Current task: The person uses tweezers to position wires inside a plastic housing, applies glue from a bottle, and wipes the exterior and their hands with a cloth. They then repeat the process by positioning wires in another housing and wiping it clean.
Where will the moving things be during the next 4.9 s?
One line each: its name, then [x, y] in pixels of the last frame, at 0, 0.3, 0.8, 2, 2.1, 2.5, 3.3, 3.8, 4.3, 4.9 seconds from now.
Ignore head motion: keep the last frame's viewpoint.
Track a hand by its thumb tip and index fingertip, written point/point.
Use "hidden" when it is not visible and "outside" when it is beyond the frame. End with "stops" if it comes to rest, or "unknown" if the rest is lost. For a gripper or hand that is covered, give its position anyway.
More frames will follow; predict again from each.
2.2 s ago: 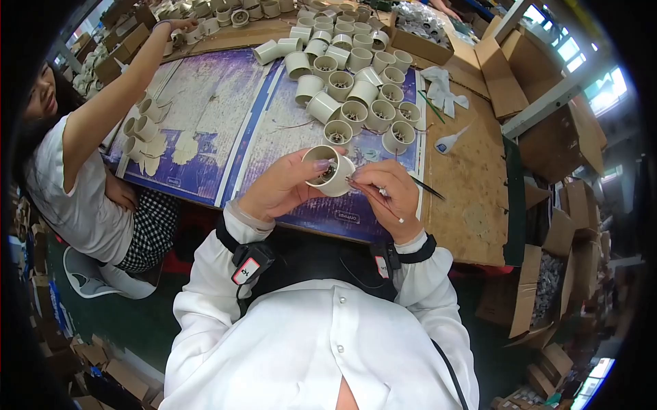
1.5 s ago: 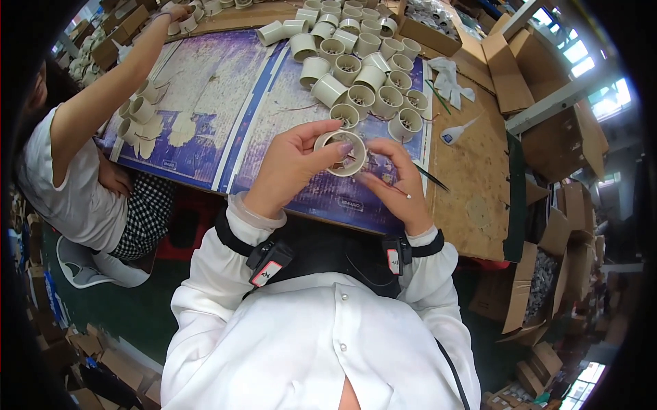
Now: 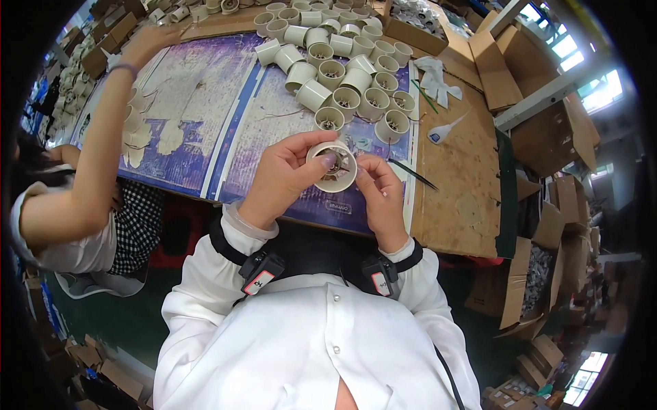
cream plastic housing with wires: [333, 166] [320, 157] [328, 161] [326, 153] [324, 152] [321, 157] [312, 156] [315, 153] [326, 161] [332, 165]
dark metal tweezers: [413, 173] [413, 173] [413, 173] [413, 173] [413, 173] [413, 173] [413, 173] [411, 170] [383, 147] [375, 156]
left hand: [328, 156]/[333, 135] [316, 149]/[322, 134] [324, 154]/[328, 137] [314, 154]/[328, 141] [312, 156]/[327, 143] [309, 156]/[323, 143] [297, 147]/[314, 143] [299, 146]/[312, 145] [312, 152]/[327, 153] [316, 156]/[333, 155]
right hand: [353, 172]/[354, 168] [365, 190]/[370, 166] [351, 174]/[356, 166] [347, 169]/[346, 164] [347, 170]/[345, 166] [348, 171]/[349, 162] [336, 181]/[336, 175] [428, 188]/[423, 172] [370, 165]/[372, 154] [357, 165]/[360, 156]

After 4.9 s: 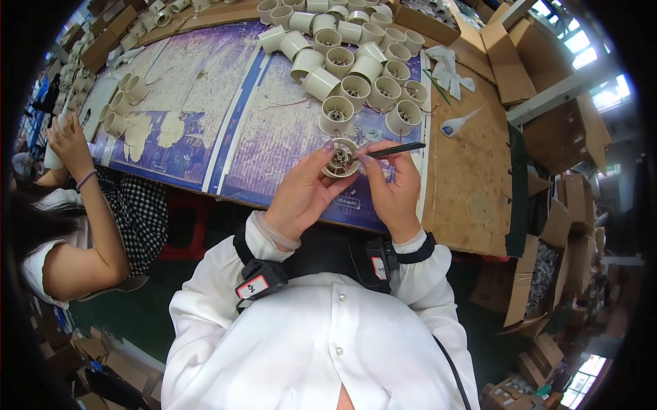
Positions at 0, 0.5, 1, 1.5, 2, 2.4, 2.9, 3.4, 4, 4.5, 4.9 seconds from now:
cream plastic housing with wires: [340, 158] [338, 159] [337, 157] [336, 157] [335, 155] [333, 154] [331, 152] [326, 150] [313, 137] [326, 131] [331, 130]
dark metal tweezers: [388, 152] [386, 155] [383, 154] [385, 156] [376, 157] [382, 150] [375, 152] [378, 150] [375, 146] [368, 173] [373, 162]
left hand: [323, 148]/[341, 147] [323, 147]/[346, 145] [320, 148]/[340, 146] [319, 148]/[338, 145] [319, 144]/[338, 144] [318, 143]/[338, 143] [316, 143]/[335, 141] [311, 144]/[329, 142] [287, 128]/[310, 124] [299, 126]/[324, 120] [302, 127]/[329, 121]
right hand: [366, 158]/[370, 149] [362, 161]/[366, 152] [361, 161]/[365, 151] [360, 161]/[365, 152] [358, 161]/[361, 152] [358, 158]/[361, 149] [354, 156]/[358, 148] [357, 155]/[359, 147] [374, 159]/[369, 155] [353, 176]/[349, 166] [349, 166]/[345, 155]

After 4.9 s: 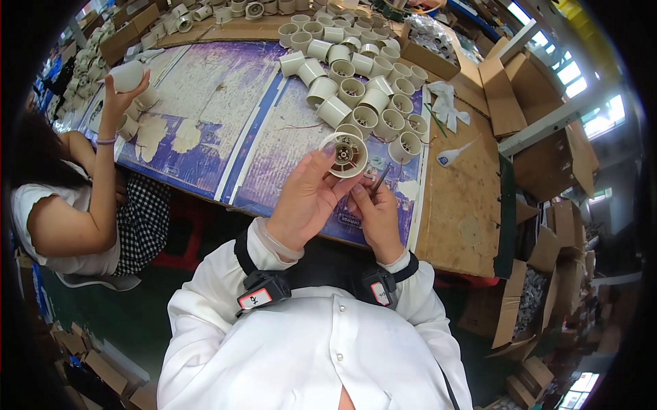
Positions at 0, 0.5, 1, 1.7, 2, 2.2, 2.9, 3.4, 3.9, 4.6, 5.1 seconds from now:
cream plastic housing with wires: [344, 155] [338, 156] [338, 166] [335, 169] stops
dark metal tweezers: [377, 186] [373, 184] [416, 188] [381, 174] [375, 170] [385, 169] [383, 169] [386, 170] [378, 174] stops
left hand: [320, 149]/[342, 146] [318, 148]/[338, 147] [322, 157]/[339, 159] [321, 164]/[338, 161] [322, 165]/[338, 163] [320, 163]/[336, 162] [319, 163]/[333, 163] [320, 164]/[334, 164] [318, 166]/[334, 164] [318, 167]/[333, 167] [323, 167]/[337, 168]
right hand: [354, 188]/[351, 179] [358, 188]/[356, 185] [402, 182]/[394, 168] [368, 176]/[374, 165] [359, 175]/[363, 165] [360, 175]/[363, 167] [358, 174]/[362, 167] [358, 176]/[362, 168] [354, 176]/[359, 170] stops

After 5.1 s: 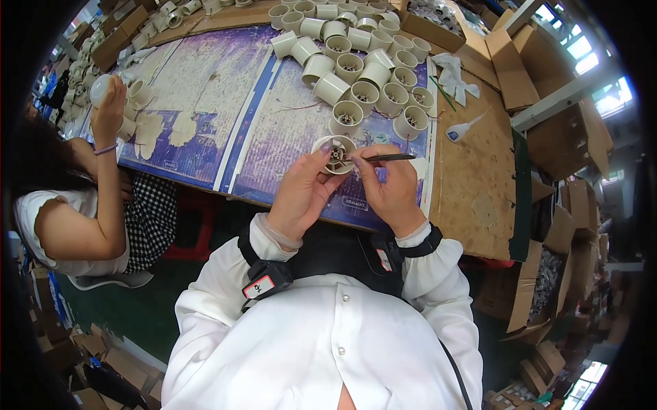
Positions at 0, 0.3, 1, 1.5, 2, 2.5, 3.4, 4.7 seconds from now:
cream plastic housing with wires: [336, 155] [335, 155] [314, 152] [308, 152] [314, 141] [300, 132] [319, 144] hidden
dark metal tweezers: [381, 158] [381, 158] [452, 189] stops
small white glue bottle: [459, 131] [459, 131] [459, 131] [460, 131] [434, 164] [405, 186] [404, 190] [391, 199]
left hand: [322, 148]/[337, 148] [321, 148]/[337, 149] [296, 148]/[310, 144] [291, 149]/[305, 142] [295, 138]/[309, 133] [274, 128]/[300, 127] [299, 149]/[314, 140] unknown
right hand: [358, 161]/[360, 154] [358, 161]/[362, 155] [452, 194]/[458, 190] [453, 133]/[465, 128] [426, 168]/[424, 158] [395, 191]/[396, 178] [394, 193]/[402, 181] [399, 209]/[413, 199]

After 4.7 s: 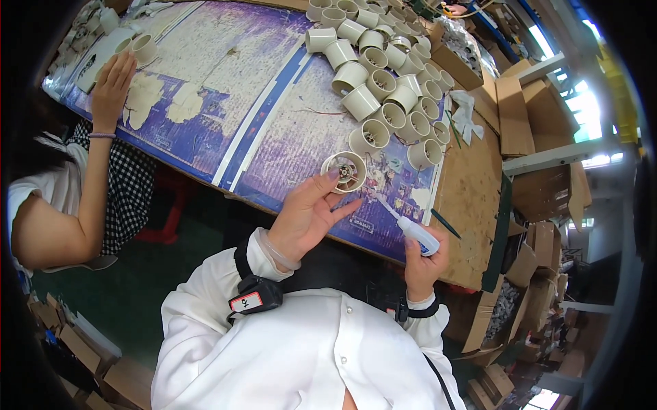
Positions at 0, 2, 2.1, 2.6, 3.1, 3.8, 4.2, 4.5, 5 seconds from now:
cream plastic housing with wires: hidden hidden [349, 178] [349, 177] [348, 180] [286, 131] [264, 124] [276, 125] [276, 125]
small white glue bottle: [418, 235] [425, 238] [425, 239] [426, 238] [425, 238] [464, 215] [468, 198] [465, 200] [453, 189]
right hand: [405, 237]/[419, 229] [413, 240]/[428, 234] [413, 240]/[427, 233] [413, 240]/[427, 233] [414, 239]/[428, 232] [469, 222]/[461, 207] [471, 212]/[464, 199] [458, 196]/[456, 188] [455, 200]/[464, 195]

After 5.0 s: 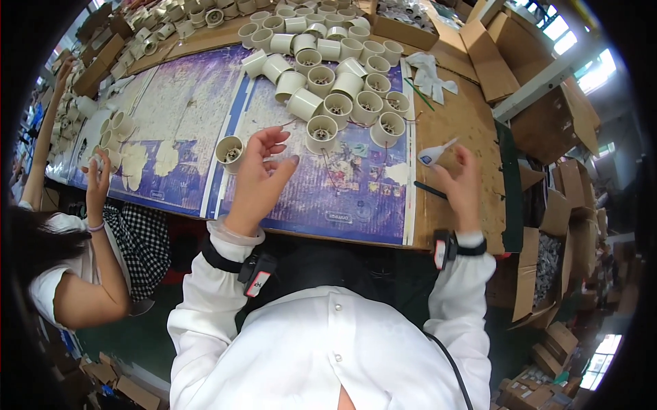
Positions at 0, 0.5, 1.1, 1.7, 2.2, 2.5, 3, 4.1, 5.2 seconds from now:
cream plastic housing with wires: [321, 134] [322, 134] [311, 171] [308, 175] [293, 169] [290, 165] [286, 155] [285, 167] [310, 188]
left hand: [292, 160]/[278, 131] [291, 173]/[280, 147] [303, 172]/[301, 155] [288, 161]/[311, 168] [276, 155]/[309, 163] [273, 152]/[308, 159] [271, 146]/[309, 153] [274, 158]/[281, 146] [300, 186]/[305, 159]
right hand: [439, 165]/[447, 156] [330, 137]/[342, 127] [336, 161]/[333, 150] [334, 169]/[332, 162] [309, 159]/[310, 154] [323, 142]/[326, 131] [308, 174]/[308, 168] [344, 186]/[342, 176] [338, 197]/[343, 193]

